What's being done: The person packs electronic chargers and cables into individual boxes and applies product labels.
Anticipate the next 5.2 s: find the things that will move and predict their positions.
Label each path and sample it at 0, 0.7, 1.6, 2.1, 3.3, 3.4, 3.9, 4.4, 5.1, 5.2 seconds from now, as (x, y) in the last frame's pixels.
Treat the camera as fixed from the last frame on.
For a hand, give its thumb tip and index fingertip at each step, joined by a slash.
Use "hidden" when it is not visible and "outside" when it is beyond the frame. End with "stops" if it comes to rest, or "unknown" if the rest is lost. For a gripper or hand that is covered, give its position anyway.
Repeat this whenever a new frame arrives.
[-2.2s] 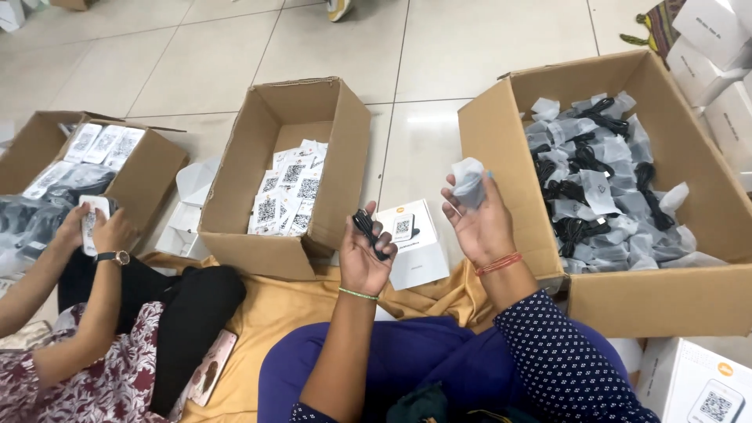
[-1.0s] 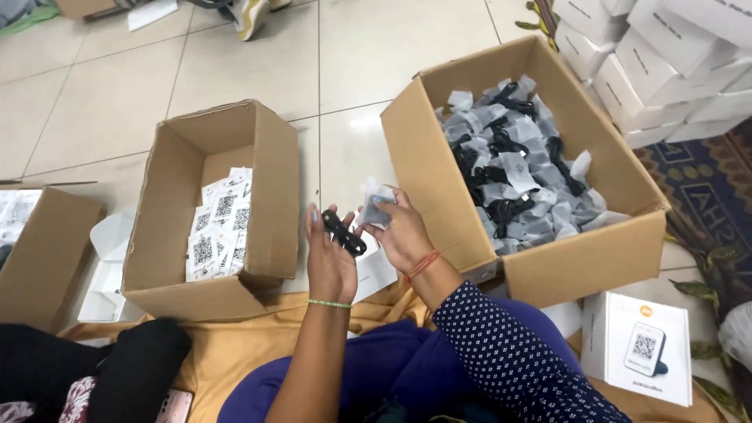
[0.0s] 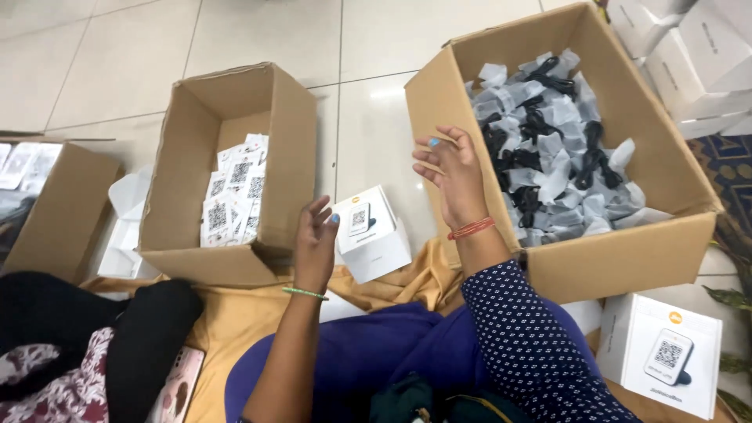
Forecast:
white product box with QR picture: (370, 230) (376, 248) (357, 226) (359, 234) (360, 236) (361, 237) (363, 236) (363, 236) (363, 231) (360, 226)
left hand: (334, 218)/(328, 200) (364, 315)/(367, 251) (321, 237)/(324, 222) (328, 241)/(328, 227) (322, 235)/(328, 222) (320, 233)/(330, 223) (337, 237)/(304, 212) (342, 234)/(321, 219) (351, 241)/(344, 234) (346, 236)/(339, 228)
right hand: (438, 142)/(442, 126) (428, 300)/(387, 252) (393, 223)/(391, 209) (387, 220)/(387, 206) (382, 232)/(373, 209) (383, 213)/(375, 210) (364, 225)/(369, 184) (379, 210)/(398, 181) (374, 240)/(386, 223) (369, 239)/(380, 214)

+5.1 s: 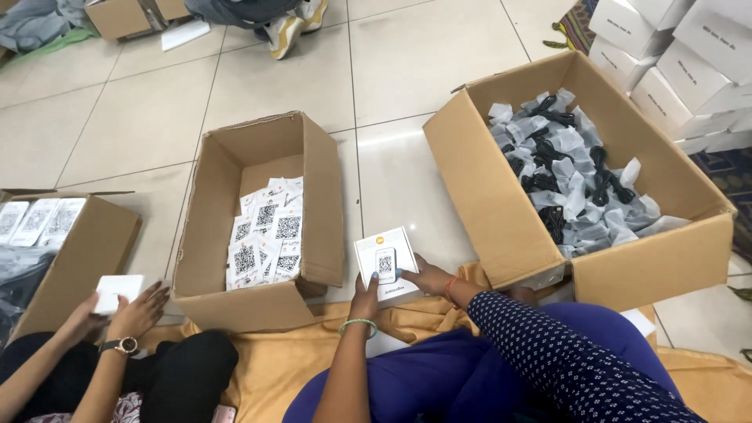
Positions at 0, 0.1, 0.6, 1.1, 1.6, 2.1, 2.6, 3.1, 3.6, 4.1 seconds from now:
white product box with QR picture: (387, 263) (385, 258) (428, 219) outside (702, 324) (695, 321) (707, 356) stops
white product box with QR picture: (156, 293) (156, 293) (156, 293) (156, 293) (156, 293) (156, 293) (156, 293) (156, 293) outside outside
left hand: (375, 274)/(364, 269) (371, 269)/(360, 263) (422, 265)/(391, 238) (728, 283)/(706, 279) (705, 300)/(687, 303) (688, 303)/(674, 311) (672, 307)/(639, 258) outside outside outside
right hand: (399, 271)/(406, 255) (396, 270)/(401, 246) (472, 226)/(472, 191) outside (742, 365)/(743, 345) (723, 361)/(749, 335) (678, 332)/(702, 298) outside/(279, 415) outside outside/(243, 417)

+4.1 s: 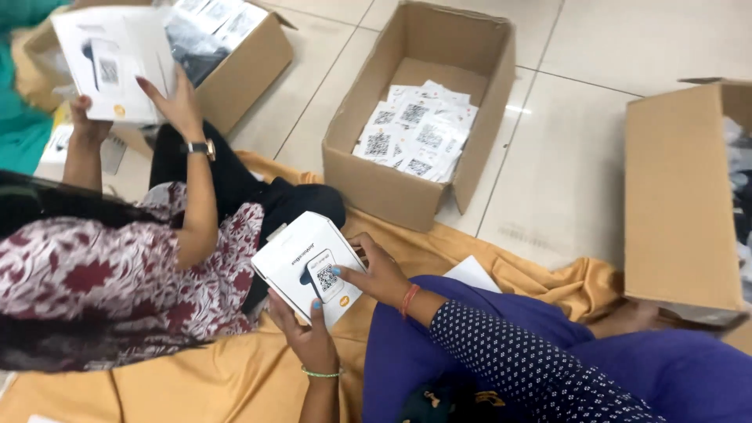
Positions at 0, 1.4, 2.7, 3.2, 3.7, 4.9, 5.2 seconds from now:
white product box with QR picture: (313, 270) (553, 196) (541, 191) (554, 192) (561, 187) (558, 195) (554, 197)
left hand: (318, 301)/(271, 289) (541, 203)/(505, 187) (509, 199)/(494, 183) (521, 219)/(539, 186) (523, 210)/(544, 182) (542, 223)/(546, 182) (535, 206)/(545, 182)
right hand: (336, 272)/(347, 246) (563, 217)/(550, 235) (585, 217)/(570, 216) (596, 216)/(583, 215) (597, 201)/(579, 198) (562, 235)/(555, 213) (553, 238)/(543, 220)

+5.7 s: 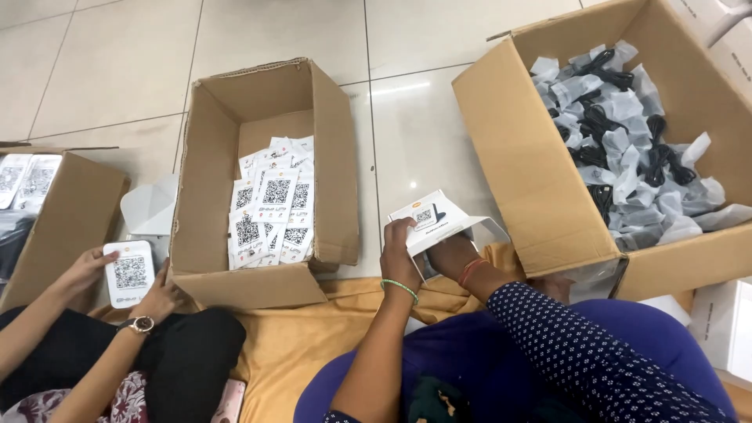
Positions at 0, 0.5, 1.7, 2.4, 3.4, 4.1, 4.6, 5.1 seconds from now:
white product box with QR picture: (430, 229) (432, 229) (429, 226) (434, 225) (462, 238) stops
coiled black cable: hidden hidden hidden (470, 263) (433, 246) (574, 168) hidden hidden
charger in translucent wrap: hidden hidden hidden (504, 243) (498, 193) (580, 156) hidden hidden
left hand: (411, 250)/(412, 222) (415, 250)/(415, 223) (411, 245)/(411, 220) (425, 261)/(420, 227) (413, 228)/(416, 222) (573, 151)/(551, 136) (575, 156)/(567, 136) (389, 255)/(379, 244)
right hand: (432, 249)/(427, 242) (429, 246)/(427, 239) (428, 246)/(425, 240) (493, 263)/(476, 237) (512, 179)/(492, 175) (581, 162)/(588, 151) (641, 152)/(642, 145) (490, 172)/(507, 138)

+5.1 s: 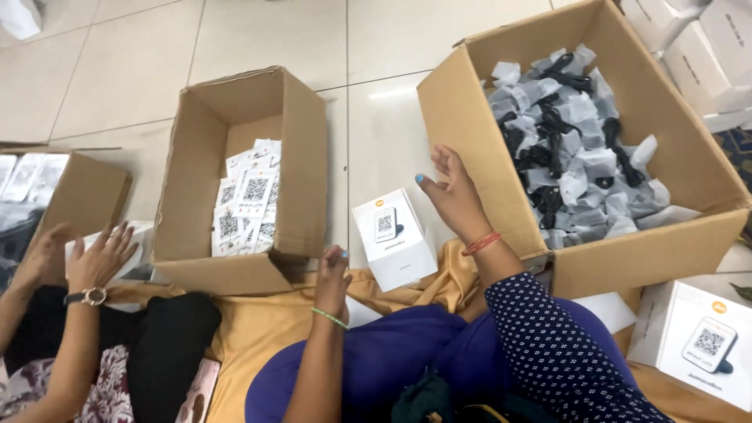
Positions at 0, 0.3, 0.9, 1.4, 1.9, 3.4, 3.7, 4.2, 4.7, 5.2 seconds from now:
white product box with QR picture: (392, 236) (392, 233) (395, 234) (384, 226) (386, 238) (390, 234) (392, 236) (390, 214) (380, 210) (544, 157)
left hand: (344, 256)/(338, 247) (379, 246)/(360, 237) (392, 251)/(375, 246) (356, 235)/(354, 228) (359, 235)/(352, 229) (348, 236)/(355, 233) (370, 242)/(361, 236) (361, 238)/(361, 237) (360, 233)/(354, 226) (525, 237)/(507, 208)
right hand: (422, 177)/(440, 146) (405, 237)/(418, 201) (413, 245)/(425, 214) (404, 209)/(410, 207) (405, 205)/(412, 225) (406, 224)/(412, 206) (407, 234)/(418, 197) (419, 216)/(436, 205) (399, 219)/(413, 206) (627, 182)/(624, 156)

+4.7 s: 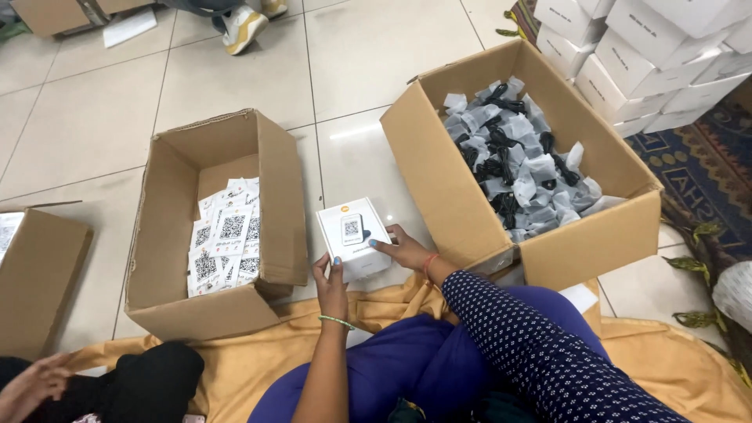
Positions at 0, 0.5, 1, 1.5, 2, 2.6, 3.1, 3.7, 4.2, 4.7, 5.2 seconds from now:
white product box with QR picture: (354, 237) (496, 172) (645, 303) (664, 302) (674, 312) stops
white product box with QR picture: hidden hidden hidden hidden hidden outside outside outside (375, 278) (380, 231) (378, 246)
left hand: (337, 262)/(330, 256) (490, 244)/(470, 219) (672, 319)/(648, 307) (645, 270)/(624, 255) (492, 250)/(475, 216) outside outside outside (348, 275)/(331, 249) (362, 251)/(345, 246) (381, 261)/(377, 241)
right hand: (373, 243)/(384, 231) (564, 186)/(558, 166) (706, 334)/(725, 319) (661, 288)/(717, 260) (530, 263)/(547, 219) outside/(199, 404) outside (232, 412)/(231, 365) (407, 235)/(403, 204) (413, 221)/(429, 216) (389, 265)/(402, 261)

